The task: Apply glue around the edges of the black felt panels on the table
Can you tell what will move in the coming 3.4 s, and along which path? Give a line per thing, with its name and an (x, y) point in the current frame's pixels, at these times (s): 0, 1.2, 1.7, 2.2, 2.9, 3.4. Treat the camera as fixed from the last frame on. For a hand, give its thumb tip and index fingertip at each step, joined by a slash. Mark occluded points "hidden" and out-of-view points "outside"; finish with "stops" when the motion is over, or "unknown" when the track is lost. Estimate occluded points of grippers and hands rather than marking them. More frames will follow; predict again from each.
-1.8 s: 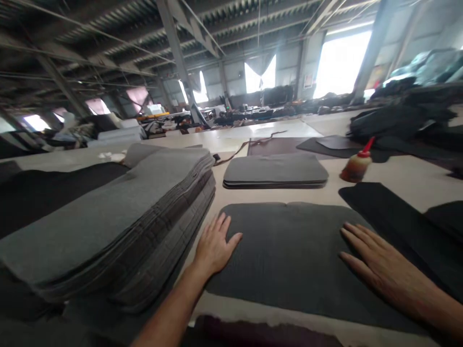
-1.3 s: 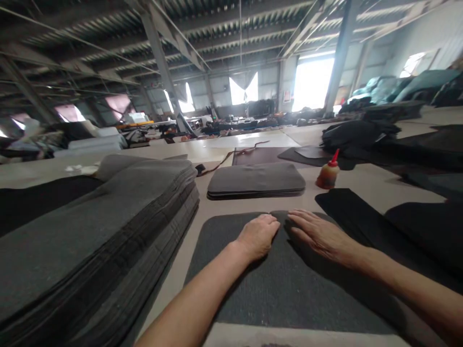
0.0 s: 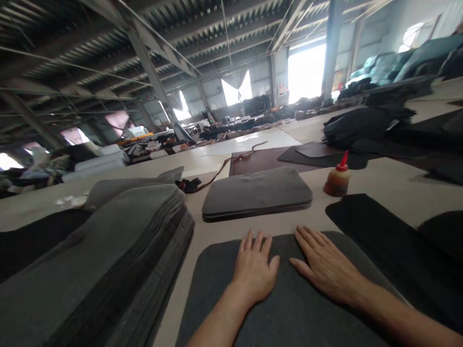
left hand: (277, 256)/(270, 236) outside/(277, 287) (284, 330)/(283, 308) outside/(292, 339) outside/(294, 340) (198, 310)/(194, 285)
right hand: (289, 258)/(292, 232) (276, 271)/(265, 248) (282, 280)/(271, 261) (277, 263)/(270, 252) (274, 243)/(270, 228) (377, 297)/(359, 283)

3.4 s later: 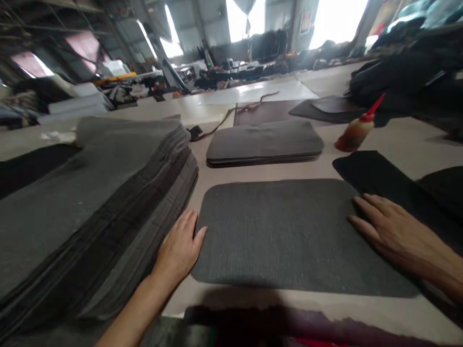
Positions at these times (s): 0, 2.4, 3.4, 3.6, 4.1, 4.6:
grey felt panel: (282, 231) (315, 99) (264, 136) (265, 137) (265, 135) (259, 137)
left hand: (207, 229)/(202, 213) (198, 59)/(201, 66) (225, 153)/(222, 145) (224, 156)/(222, 147) (216, 148)/(209, 139) (212, 144)/(209, 145)

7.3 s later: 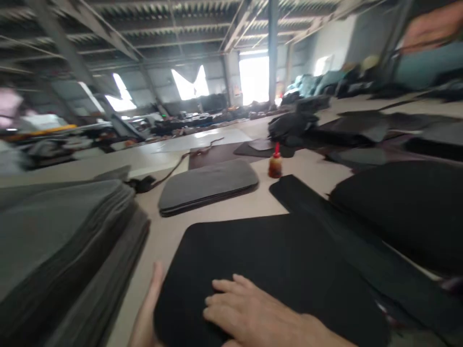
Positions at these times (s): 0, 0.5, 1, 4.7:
black felt panel: (268, 275) (251, 276) (248, 276) (198, 282)
glue bottle with red nozzle: (275, 165) (275, 165) (275, 165) (229, 225)
left hand: (164, 263)/(198, 264) (145, 271)/(186, 259) (176, 286)/(179, 269) (242, 305)/(237, 302)

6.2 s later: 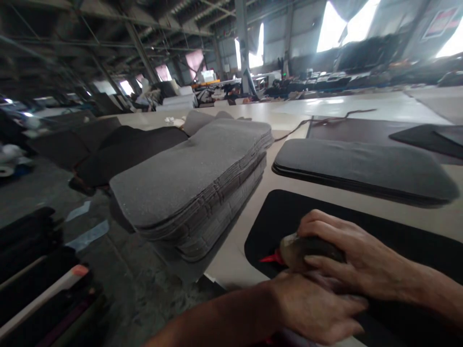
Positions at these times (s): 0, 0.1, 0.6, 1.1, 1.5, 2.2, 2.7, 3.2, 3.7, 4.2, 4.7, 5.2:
glue bottle with red nozzle: (302, 254) (300, 251) (293, 203) (311, 183) (315, 186) (301, 201) (299, 232) (311, 187) (422, 205) outside outside hidden
left hand: (366, 331)/(359, 310) (368, 329)/(357, 308) (369, 333)/(363, 307) (369, 332)/(364, 306) (368, 332)/(363, 308) (370, 333)/(363, 307) (368, 332)/(361, 308) (368, 330)/(367, 308) (344, 299)/(346, 274) (318, 257)/(318, 230) (312, 247)/(304, 216) (314, 248)/(304, 217)
right hand: (308, 256)/(307, 249) (305, 256)/(302, 252) (297, 205)/(294, 204) (314, 183)/(314, 177) (319, 186)/(317, 179) (304, 201)/(301, 197) (302, 232)/(299, 224) (315, 188)/(313, 180) (429, 202)/(421, 192) outside outside unknown

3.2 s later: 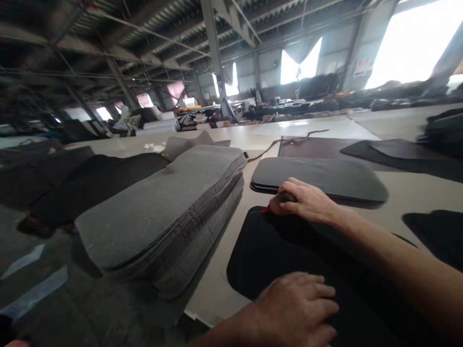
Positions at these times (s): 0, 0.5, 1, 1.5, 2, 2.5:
glue bottle with red nozzle: (281, 202) (361, 209) outside outside outside hidden
left hand: (340, 336)/(339, 313) (320, 309)/(319, 282) (295, 269)/(293, 242) (289, 261)/(281, 230) stops
right hand: (284, 203)/(281, 196) (365, 206)/(359, 198) outside outside outside unknown

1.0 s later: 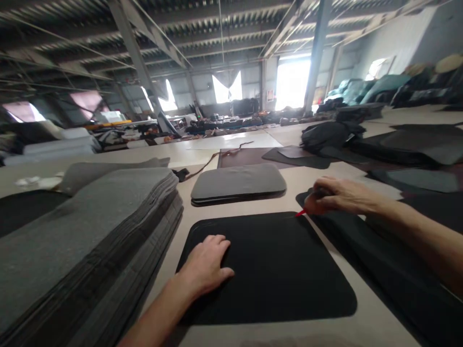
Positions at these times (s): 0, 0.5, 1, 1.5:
glue bottle with red nozzle: (317, 201) (323, 205) (375, 256) (416, 325)
left hand: (232, 272)/(230, 247) (228, 266)/(222, 239) stops
right hand: (322, 201)/(317, 194) (326, 204)/(321, 197) (382, 257)/(369, 244) (419, 327)/(406, 304)

